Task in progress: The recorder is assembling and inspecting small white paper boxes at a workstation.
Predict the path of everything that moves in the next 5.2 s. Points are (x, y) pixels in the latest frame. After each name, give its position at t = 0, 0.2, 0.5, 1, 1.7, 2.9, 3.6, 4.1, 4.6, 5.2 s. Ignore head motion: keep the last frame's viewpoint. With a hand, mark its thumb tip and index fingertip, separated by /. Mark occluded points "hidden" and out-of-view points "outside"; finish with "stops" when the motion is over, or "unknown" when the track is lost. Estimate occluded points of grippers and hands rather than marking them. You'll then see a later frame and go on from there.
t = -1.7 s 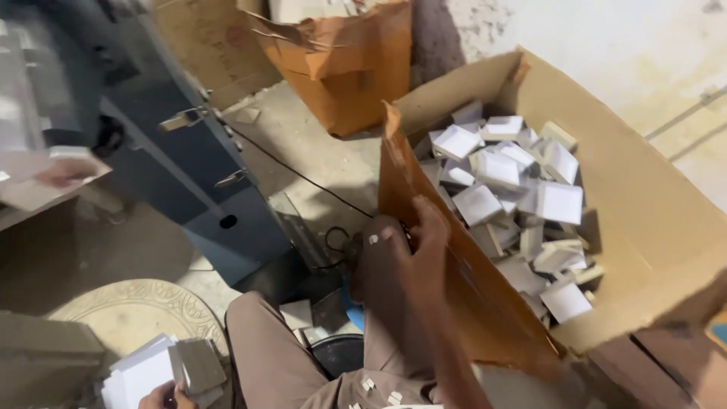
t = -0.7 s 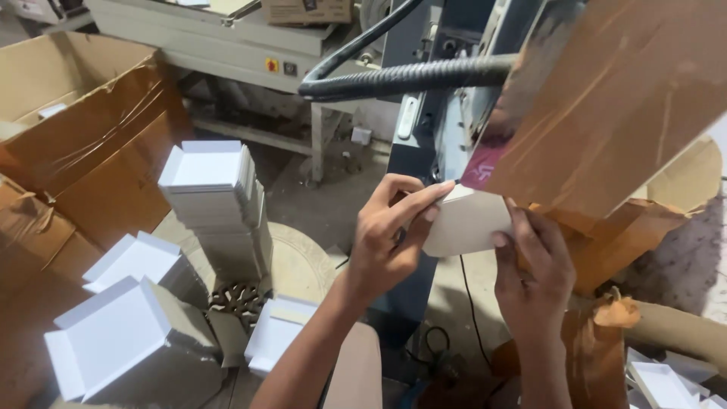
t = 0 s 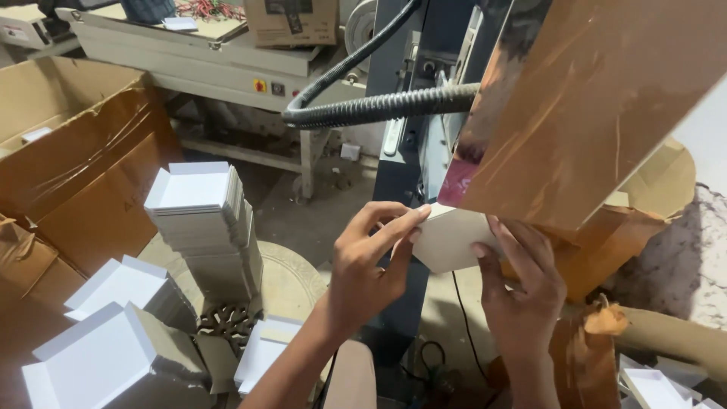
small white paper box: (452, 237) (447, 236) (452, 244) (446, 241) (448, 241) outside hidden hidden hidden hidden
small white paper box: (268, 352) (268, 352) (268, 352) (268, 352) (268, 352) (268, 352) (268, 352) (281, 353) (278, 364) (452, 249)
left hand: (411, 230)/(425, 203) (408, 230)/(423, 203) (427, 248)/(447, 232) (403, 234)/(419, 206) (408, 233)/(421, 205) outside (316, 377)/(305, 376) (308, 366)/(304, 362) (306, 378)/(303, 375) (418, 248)/(414, 223)
right hand: (480, 246)/(498, 221) (472, 246)/(490, 219) (482, 260)/(491, 231) (474, 250)/(490, 220) (473, 250)/(493, 221) outside unknown

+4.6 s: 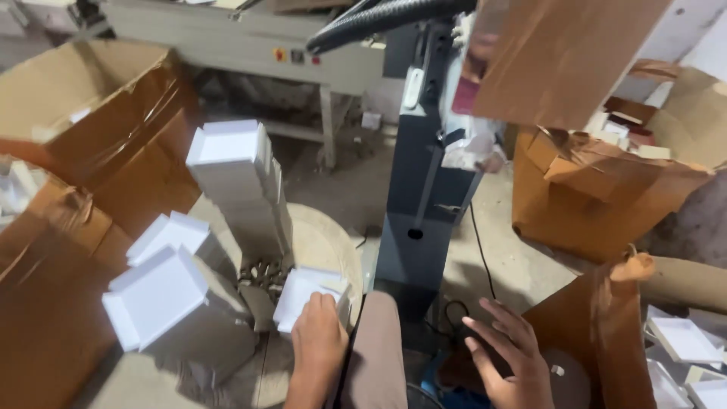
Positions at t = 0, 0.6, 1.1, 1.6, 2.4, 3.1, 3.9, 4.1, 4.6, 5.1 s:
small white paper box: (310, 299) (458, 170) (456, 172) (471, 160) (457, 160) (459, 158) (461, 162) (458, 167) (471, 150) (467, 168)
left hand: (334, 307)/(332, 305) (430, 171)/(425, 144) (420, 171)/(422, 148) (436, 167)/(434, 141) (429, 166)/(441, 141) (424, 170)/(431, 143) (425, 168)/(434, 142) (424, 172)/(434, 143) (439, 179)/(452, 153) (423, 175)/(433, 142)
right hand: (468, 336)/(469, 311) (479, 201)/(500, 167) (510, 198)/(502, 184) (506, 190)/(522, 164) (496, 189)/(505, 176) (492, 183)/(501, 164) (494, 185)/(506, 159) (491, 187)/(502, 163) (492, 196)/(515, 162) (488, 188)/(510, 157)

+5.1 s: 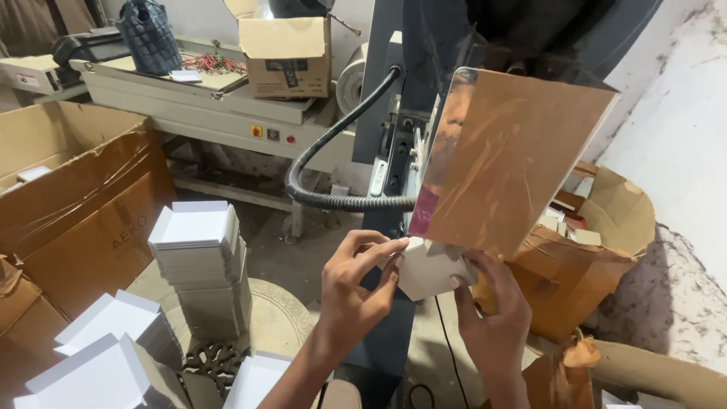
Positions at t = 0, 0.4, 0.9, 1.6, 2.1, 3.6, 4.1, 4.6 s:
small white paper box: (435, 268) (435, 319) outside outside outside outside outside hidden
left hand: (395, 267)/(403, 238) (391, 341)/(380, 263) outside/(362, 394) outside outside outside outside outside
right hand: (455, 278)/(472, 251) (460, 353)/(483, 312) outside outside outside outside outside unknown

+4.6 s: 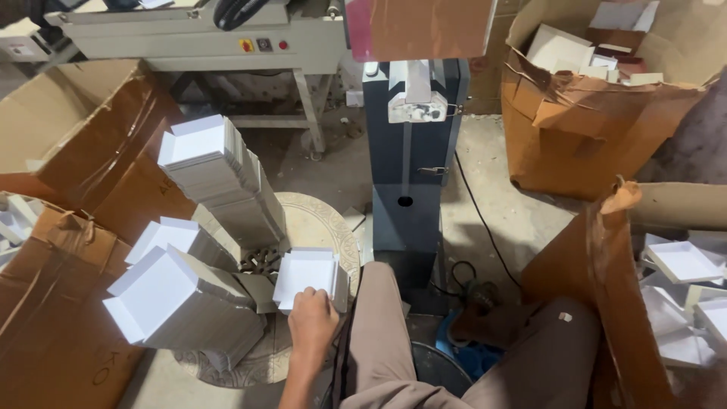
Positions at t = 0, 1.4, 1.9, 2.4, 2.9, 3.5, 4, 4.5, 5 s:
small white paper box: (307, 279) (393, 256) (416, 132) (417, 143) (434, 127) (423, 143) (418, 139) (424, 138) (418, 143)
left hand: (330, 299)/(324, 302) (345, 257)/(345, 255) (363, 124)/(355, 93) (368, 129)/(372, 99) (375, 141)/(384, 115) (367, 139)/(373, 107) (368, 131)/(364, 98) (382, 145)/(386, 119) (360, 138)/(363, 108)

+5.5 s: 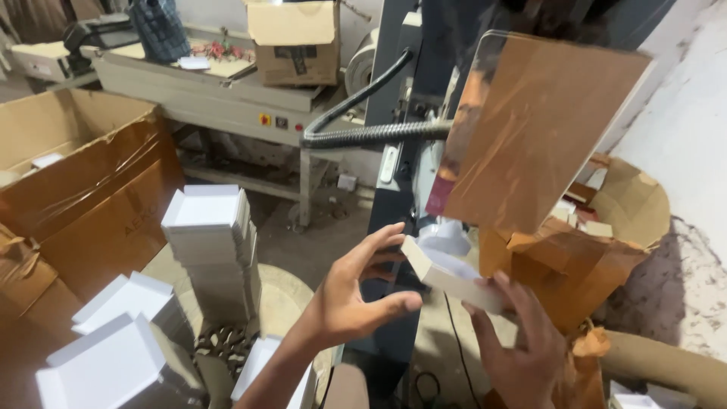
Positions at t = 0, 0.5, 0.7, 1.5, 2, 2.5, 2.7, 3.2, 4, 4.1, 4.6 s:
small white paper box: (452, 276) (447, 376) outside hidden hidden hidden hidden hidden hidden hidden hidden
small white paper box: (266, 370) (266, 370) (266, 370) (381, 369) (444, 235) (438, 243) (460, 253) (442, 245) (438, 250) stops
left hand: (413, 295)/(394, 222) outside/(394, 291) outside/(406, 318) (345, 376)/(343, 375) (409, 229)/(412, 207) (412, 238)/(424, 217) (441, 262)/(460, 256) (412, 237)/(418, 215) (404, 243)/(412, 221) (419, 256)/(430, 243) (406, 244)/(417, 223)
right hand: (472, 306)/(501, 270) outside/(516, 353) outside/(550, 361) (466, 407)/(486, 363) (462, 255)/(486, 225) (466, 262)/(477, 233) (474, 277)/(486, 245) (465, 256)/(476, 232) (466, 261)/(474, 236) (465, 270)/(476, 241) (461, 261)/(476, 234)

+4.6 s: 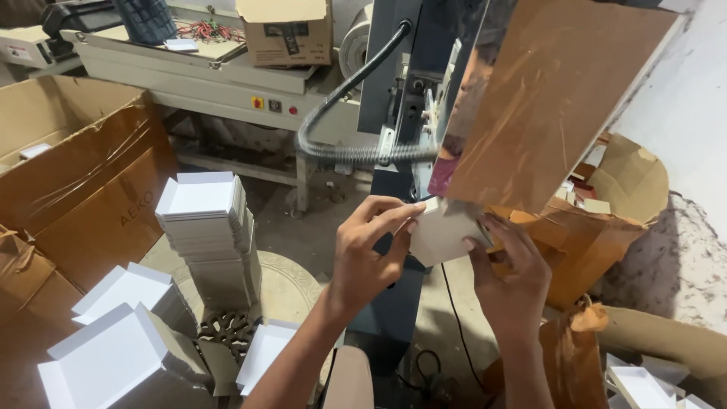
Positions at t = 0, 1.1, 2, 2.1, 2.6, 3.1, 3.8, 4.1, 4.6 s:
small white paper box: (445, 232) (451, 345) (452, 362) (452, 362) hidden hidden hidden hidden hidden
small white paper box: (266, 353) (266, 353) (266, 353) (266, 353) (284, 342) (387, 345) (446, 225) (457, 219) (447, 219)
left hand: (410, 224)/(422, 202) (407, 401)/(412, 265) outside/(414, 292) outside/(413, 292) (337, 340)/(314, 325) (357, 344)/(354, 338) (409, 214)/(422, 196) (430, 230)/(455, 209) (404, 218)/(416, 197)
right hand: (466, 240)/(481, 213) (468, 405)/(512, 310) outside/(510, 318) outside/(510, 320) (631, 408)/(654, 341) (471, 370)/(496, 331) (466, 238)/(475, 213) (471, 244)/(478, 216) (473, 233)/(494, 213)

